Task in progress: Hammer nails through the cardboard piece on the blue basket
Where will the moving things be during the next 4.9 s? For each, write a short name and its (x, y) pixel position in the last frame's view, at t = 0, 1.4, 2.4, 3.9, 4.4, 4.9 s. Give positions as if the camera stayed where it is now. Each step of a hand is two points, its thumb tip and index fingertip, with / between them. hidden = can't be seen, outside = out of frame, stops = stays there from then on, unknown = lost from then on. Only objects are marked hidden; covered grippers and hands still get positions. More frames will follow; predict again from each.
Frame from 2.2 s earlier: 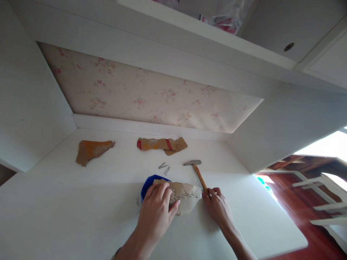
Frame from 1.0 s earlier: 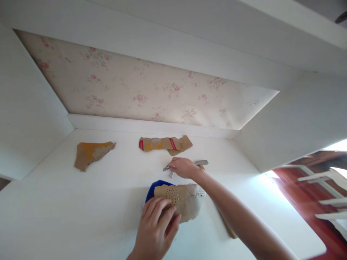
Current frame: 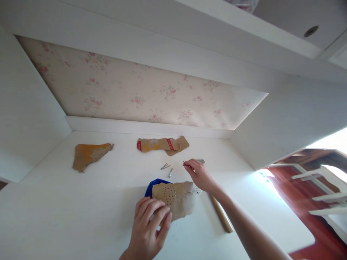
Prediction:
wooden-handled hammer: (212, 199) (212, 199) (212, 199) (212, 199) (212, 199) (215, 190)
small metal nail: (185, 165) (182, 181) (178, 182) hidden (177, 187) (178, 187)
left hand: (166, 213)/(171, 211) (169, 201)/(170, 192) (169, 201)/(173, 193) (177, 183)/(180, 184) (178, 183)/(181, 186) (180, 184)/(182, 187)
right hand: (186, 166)/(183, 168) (186, 179)/(181, 175) (182, 183)/(177, 181) (184, 186)/(181, 174) (217, 188)/(215, 182) (211, 196)/(210, 198)

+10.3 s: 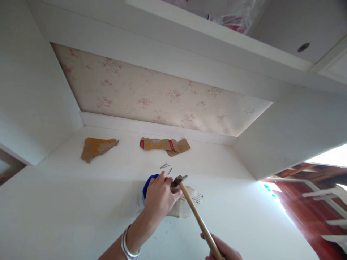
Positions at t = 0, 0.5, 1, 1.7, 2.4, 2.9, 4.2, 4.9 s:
wooden-handled hammer: hidden (211, 196) (206, 187) stops
left hand: (179, 188)/(174, 185) (179, 188)/(173, 182) (172, 193)/(174, 193) (169, 203)/(173, 207) (167, 205)/(174, 204) (162, 206)/(170, 205) (163, 202)/(168, 195) (161, 176)/(164, 172)

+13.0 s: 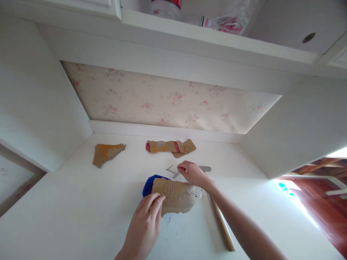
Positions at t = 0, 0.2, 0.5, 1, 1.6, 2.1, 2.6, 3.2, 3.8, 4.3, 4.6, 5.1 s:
small metal nail: (170, 168) (172, 169) (174, 172) (181, 179) (174, 185) (174, 186) hidden hidden hidden hidden hidden (175, 186)
left hand: (157, 205)/(165, 196) (149, 206)/(154, 197) (141, 207)/(147, 197) (169, 197)/(168, 187) (173, 195)/(174, 182) (173, 195)/(174, 182) (173, 195)/(175, 182) (173, 196)/(174, 182) (173, 196)/(175, 181) (175, 185)/(177, 180) (174, 184)/(177, 183) (173, 183)/(175, 186)
right hand: (179, 170)/(179, 170) (166, 171)/(165, 166) (163, 168)/(162, 163) (182, 173)/(181, 173) (180, 184)/(175, 183) (181, 184)/(174, 184) (178, 185)/(173, 180) (178, 183)/(175, 185) (178, 184)/(174, 187) (179, 184)/(172, 184) (178, 185)/(173, 189) (205, 179)/(201, 177)

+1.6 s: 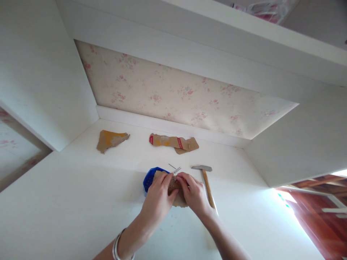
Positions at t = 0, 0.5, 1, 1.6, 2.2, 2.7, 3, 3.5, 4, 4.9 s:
wooden-handled hammer: (210, 195) (210, 195) (210, 195) (210, 195) (210, 195) (210, 195) (210, 195) (210, 195) (209, 189) (202, 202)
left hand: (173, 188)/(175, 176) (173, 189)/(175, 176) (173, 189)/(176, 177) (173, 190)/(176, 176) (173, 190)/(176, 175) (176, 179)/(179, 175) (176, 178)/(179, 178) (175, 178)/(177, 180) (176, 179)/(178, 180) (177, 180)/(180, 182)
right hand: (182, 179)/(177, 177) (183, 179)/(176, 178) (180, 180)/(175, 175) (180, 178)/(176, 180) (180, 179)/(175, 181) (180, 179)/(174, 178) (179, 180)/(174, 183) (207, 178)/(203, 175) (210, 197)/(208, 198) (203, 215)/(201, 224)

